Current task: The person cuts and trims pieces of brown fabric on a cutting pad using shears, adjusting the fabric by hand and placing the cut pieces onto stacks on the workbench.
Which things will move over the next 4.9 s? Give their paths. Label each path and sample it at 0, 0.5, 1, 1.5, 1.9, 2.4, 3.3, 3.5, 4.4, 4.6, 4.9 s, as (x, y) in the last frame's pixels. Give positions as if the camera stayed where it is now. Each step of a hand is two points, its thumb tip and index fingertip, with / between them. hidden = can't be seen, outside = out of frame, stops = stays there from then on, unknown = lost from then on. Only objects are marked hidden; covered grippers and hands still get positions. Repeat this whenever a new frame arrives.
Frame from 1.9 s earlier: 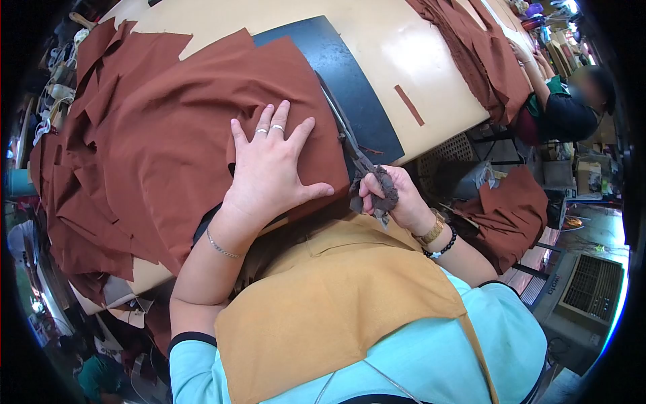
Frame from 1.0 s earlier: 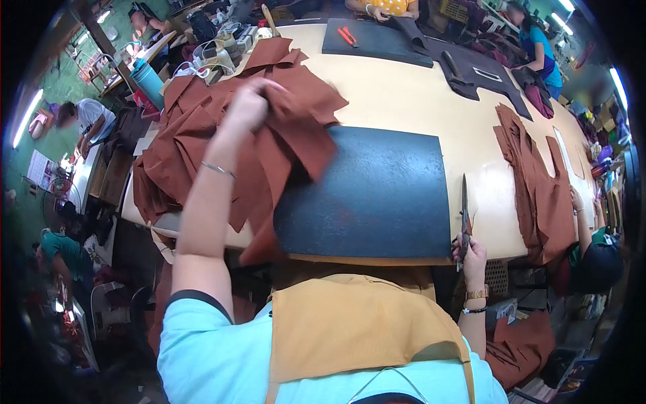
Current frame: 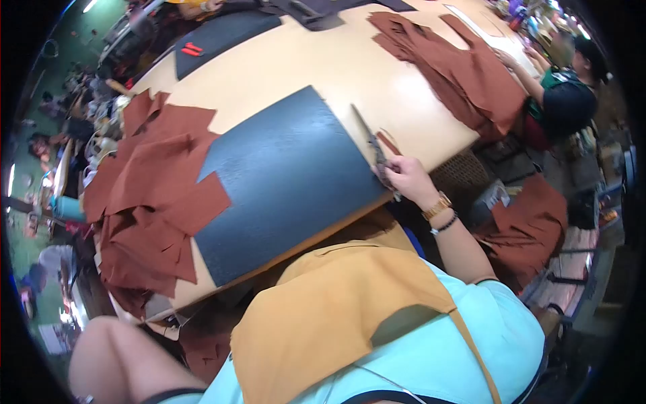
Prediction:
brown fabric piece: (527, 227) (527, 227) (527, 227) (527, 227) (539, 221) (234, 83) (215, 118) (236, 109) (266, 148) (267, 151) (249, 168)

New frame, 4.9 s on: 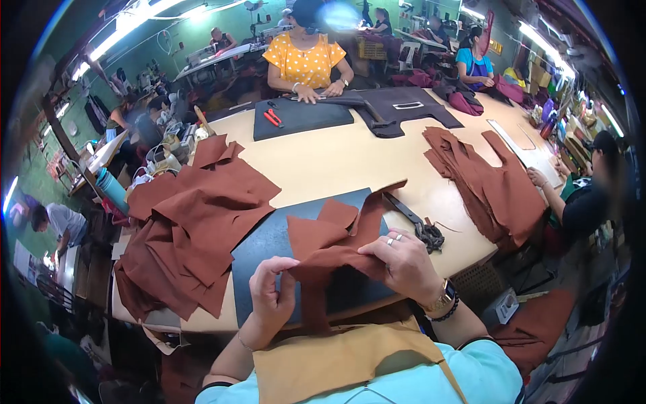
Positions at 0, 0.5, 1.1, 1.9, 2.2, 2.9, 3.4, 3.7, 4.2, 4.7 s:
large metal shears: (415, 221) (415, 221) (415, 221) (415, 221) (415, 221) (415, 221) (415, 221) (415, 221) (416, 222) (424, 230)
brown fabric piece: (333, 242) (337, 245) (328, 223) (338, 233) (329, 237) (338, 180) (280, 211) (294, 251) (276, 260) (281, 260)
left hand: (296, 269)/(296, 265) (326, 260)/(331, 261) (312, 170)/(326, 175) (317, 199)/(337, 194) (320, 213)/(335, 213) (254, 158)/(257, 155) (210, 243)/(221, 234) (259, 249)/(247, 227) (267, 254)/(262, 219) (378, 269)/(382, 247)
right hand: (364, 265)/(364, 251) (344, 276)/(336, 259) (325, 158)/(334, 156) (344, 182)/(348, 179) (341, 194)/(344, 187) (355, 101)/(360, 98) (346, 276)/(348, 270) (329, 290)/(330, 267) (427, 241)/(430, 230) (429, 243)/(428, 253)

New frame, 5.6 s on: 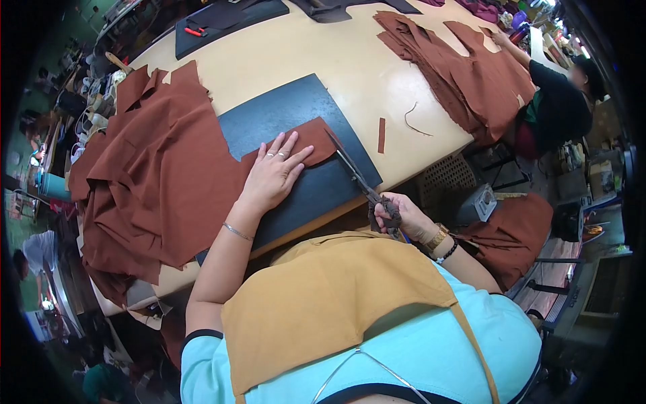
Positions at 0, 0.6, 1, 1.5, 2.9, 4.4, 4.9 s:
large metal shears: (363, 184) (364, 182) (363, 182) (359, 176) (353, 180) (330, 197) (328, 197)
brown fabric piece: (207, 177) (205, 175) (205, 178) (205, 178) (222, 121) (243, 131) (237, 131)
left hand: (300, 166)/(310, 149) (315, 182)/(315, 153) (319, 190)/(320, 156) (323, 197)/(323, 160) (260, 184)/(253, 146) (286, 205)/(253, 157) (291, 206)/(255, 163)
right hand: (375, 206)/(377, 212) (375, 206)/(378, 214) (371, 202)/(376, 210) (367, 196)/(371, 204) (376, 202)/(379, 211) (348, 210)/(355, 221) (345, 210)/(354, 219)

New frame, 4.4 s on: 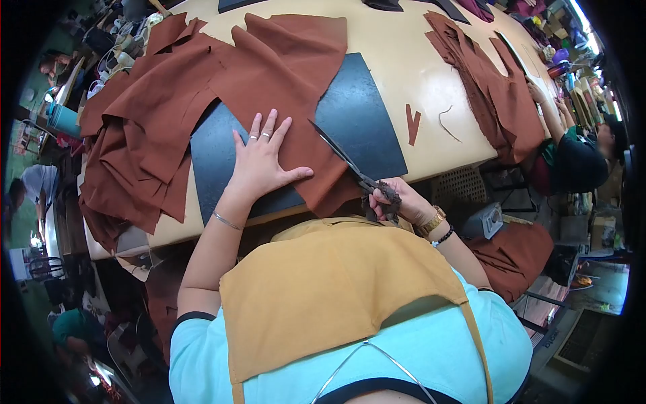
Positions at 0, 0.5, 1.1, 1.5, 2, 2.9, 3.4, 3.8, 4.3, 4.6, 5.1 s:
large metal shears: (359, 175) (358, 174) (362, 177) (362, 177) (358, 175) (363, 177) (363, 173) (365, 176) (353, 163) (348, 155) (351, 154)
brown fabric piece: (281, 91) (275, 89) (288, 72) (269, 72) (269, 85) (260, 94) (254, 99) (261, 91) (255, 105) (254, 111) (259, 113)
left hand: (308, 175)/(285, 119) (313, 176)/(285, 126) (287, 144)/(285, 83) (283, 145)/(269, 98) (285, 150)/(284, 90) unknown
right hand: (371, 192)/(375, 205) (369, 192)/(375, 204) (371, 192)/(376, 203) (371, 192)/(376, 202) (367, 186)/(371, 199) (365, 185)/(366, 199) (364, 182)/(364, 195) (365, 183)/(365, 197) (362, 180)/(363, 191) (361, 174)/(359, 188) (363, 167)/(358, 183)

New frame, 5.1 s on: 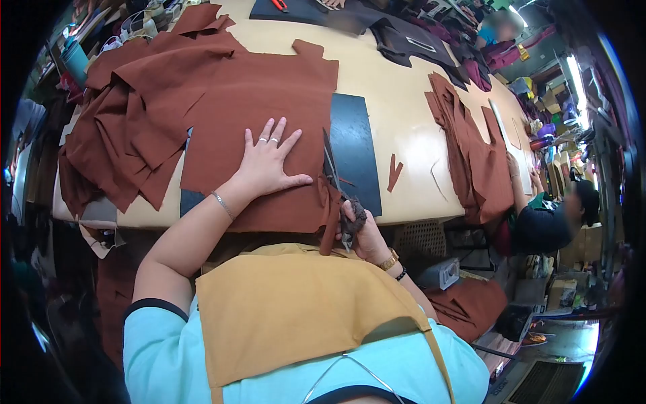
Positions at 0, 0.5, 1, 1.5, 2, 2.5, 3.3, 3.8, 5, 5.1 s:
brown fabric piece: (263, 127) (268, 131) (274, 134) (269, 132) hidden hidden hidden hidden (267, 157) (266, 160)
right hand: (346, 201)/(338, 215) (345, 202)/(337, 214) (342, 200)/(336, 216) (344, 199)/(338, 215) (343, 196)/(338, 212) (343, 204)/(338, 219) (343, 199)/(339, 213) (344, 194)/(334, 207) (338, 219)/(334, 229) (335, 220)/(335, 231)

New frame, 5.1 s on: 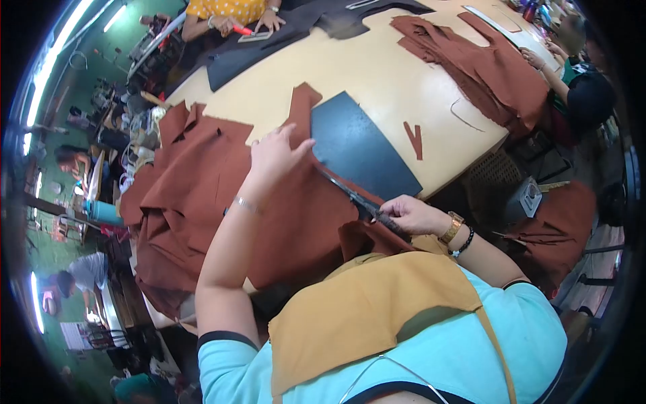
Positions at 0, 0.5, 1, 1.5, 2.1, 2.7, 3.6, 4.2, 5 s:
brown fabric piece: (293, 202) (296, 192) (300, 204) (302, 213) (305, 215) (309, 216) (309, 216) (302, 211) (311, 215)
left hand: (312, 144)/(291, 127) (297, 93)/(293, 86) (311, 197)/(300, 146) (314, 201)/(300, 149) unknown
right hand: (375, 221)/(382, 230) (377, 225)/(387, 232) (378, 224)/(379, 231) (383, 219)/(381, 226) (377, 222)/(375, 227) (377, 224)/(372, 228) (375, 222)/(370, 226) stops

